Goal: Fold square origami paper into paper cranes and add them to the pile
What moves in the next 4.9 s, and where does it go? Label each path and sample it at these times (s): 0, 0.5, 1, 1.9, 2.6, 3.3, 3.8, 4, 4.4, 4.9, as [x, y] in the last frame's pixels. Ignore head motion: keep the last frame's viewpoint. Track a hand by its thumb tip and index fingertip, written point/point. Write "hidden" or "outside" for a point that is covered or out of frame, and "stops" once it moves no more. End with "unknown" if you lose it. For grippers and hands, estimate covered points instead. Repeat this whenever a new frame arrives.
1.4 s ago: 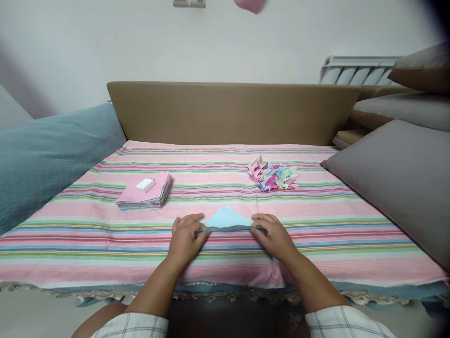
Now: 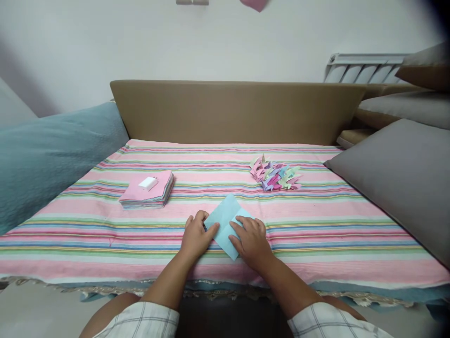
light blue origami paper: [226, 223] [230, 226] [234, 231] [238, 223] [238, 228] [235, 230] [234, 234] stops
left hand: [216, 223]/[210, 223] [223, 236]/[218, 229] [224, 246]/[225, 241] [231, 242]/[226, 240] [225, 236]/[224, 220] [225, 237]/[225, 219] [226, 239]/[227, 222] [226, 239]/[227, 224] [224, 239]/[229, 228] [234, 260]/[237, 235]
right hand: [231, 235]/[229, 223] [231, 235]/[229, 224] [237, 236]/[234, 232] [239, 234]/[231, 228] [255, 219]/[260, 204] [242, 235]/[237, 224] [245, 244]/[238, 235] [249, 243]/[242, 240] [251, 233]/[241, 229] [253, 232]/[241, 228]

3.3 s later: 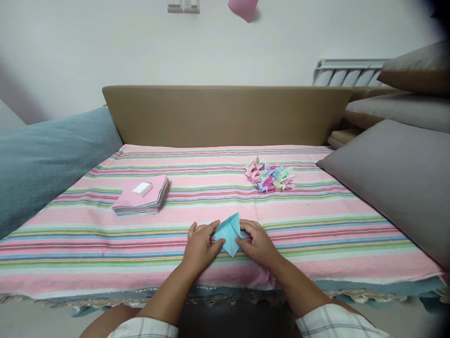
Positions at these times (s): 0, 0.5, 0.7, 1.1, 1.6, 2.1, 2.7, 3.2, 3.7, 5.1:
left hand: [222, 241]/[221, 222] [223, 243]/[223, 225] [223, 243]/[224, 227] [220, 243]/[225, 232] [231, 264]/[233, 238] [236, 269]/[234, 242] [235, 268]/[235, 243] [232, 263]/[230, 243] [230, 256]/[227, 248] [215, 230]/[210, 216]
right hand: [238, 238]/[233, 227] [242, 248]/[235, 238] [246, 246]/[238, 243] [248, 236]/[237, 232] [250, 235]/[238, 231] [239, 240]/[229, 230] [236, 238]/[228, 227] [250, 236]/[240, 233] [240, 237]/[239, 231] [238, 228]/[238, 226]

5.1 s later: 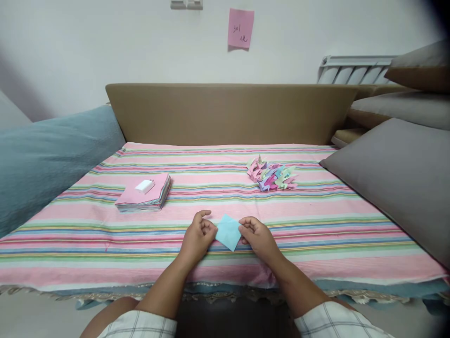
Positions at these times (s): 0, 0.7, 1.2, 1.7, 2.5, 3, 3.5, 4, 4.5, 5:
left hand: [216, 228]/[211, 214] [206, 228]/[212, 216] [206, 232]/[212, 217] [218, 230]/[215, 218] [231, 238]/[230, 230] [233, 252]/[231, 230] [233, 247]/[228, 221] [232, 243]/[228, 221] stops
right hand: [239, 226]/[239, 224] [237, 233]/[232, 229] [237, 232]/[233, 229] [236, 233]/[232, 227] [237, 235]/[232, 227] [237, 235]/[232, 228] [238, 235]/[237, 235] [239, 234]/[236, 231] [242, 237]/[244, 208] [250, 229]/[245, 217]

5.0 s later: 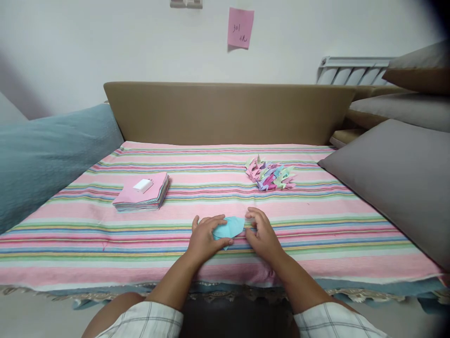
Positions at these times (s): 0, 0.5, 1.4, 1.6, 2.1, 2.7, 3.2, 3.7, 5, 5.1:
left hand: [232, 243]/[227, 224] [229, 238]/[226, 225] [227, 235]/[228, 222] [227, 235]/[229, 223] [228, 235]/[230, 226] [227, 234]/[230, 232] [225, 233]/[228, 233] [225, 237]/[234, 238] [222, 238]/[232, 239] [220, 237]/[227, 238]
right hand: [248, 229]/[243, 217] [237, 234]/[232, 229] [239, 234]/[235, 222] [239, 232]/[237, 220] [242, 223]/[239, 219] [245, 225]/[241, 223] [249, 226]/[241, 226] [242, 228]/[242, 229] [228, 250]/[224, 224] [228, 251]/[224, 225]

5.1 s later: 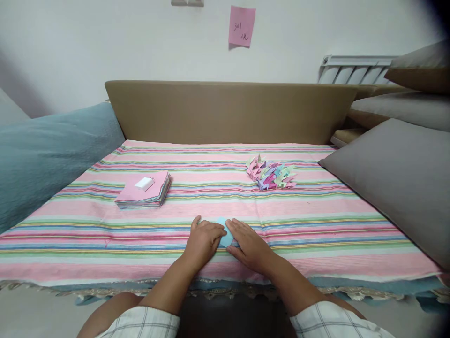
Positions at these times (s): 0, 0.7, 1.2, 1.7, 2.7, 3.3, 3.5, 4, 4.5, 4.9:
left hand: [221, 235]/[227, 236] [212, 235]/[213, 235] [210, 236]/[209, 237] [211, 234]/[207, 235] [220, 248]/[236, 233] [222, 247]/[235, 235] [221, 248]/[236, 235] [221, 248]/[236, 235] [229, 252]/[238, 233] [222, 247]/[237, 234]
right hand: [228, 249]/[225, 223] [227, 251]/[221, 232] [226, 250]/[222, 236] [226, 249]/[222, 236] [238, 249]/[233, 232] [252, 235]/[250, 225] [256, 226]/[254, 223] [248, 222]/[247, 225] [224, 251]/[222, 224] [229, 255]/[228, 224]

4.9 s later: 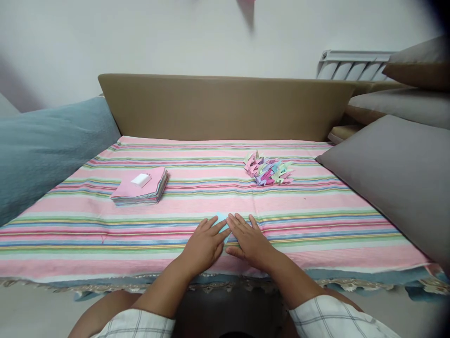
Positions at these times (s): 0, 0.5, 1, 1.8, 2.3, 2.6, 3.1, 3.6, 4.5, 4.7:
left hand: [220, 243]/[234, 230] [216, 246]/[225, 235] [209, 238]/[213, 236] [214, 238]/[218, 226] [214, 233]/[219, 226] [216, 230]/[221, 228] [214, 221]/[215, 220] [213, 218]/[212, 208] [202, 222]/[212, 215] [206, 223]/[214, 217]
right hand: [226, 250]/[225, 220] [225, 249]/[225, 222] [225, 249]/[225, 222] [225, 249]/[225, 222] [226, 247]/[226, 220] [234, 230]/[228, 222] [242, 218]/[239, 211] [238, 221]/[232, 214] [231, 227]/[227, 220] [232, 225]/[227, 222]

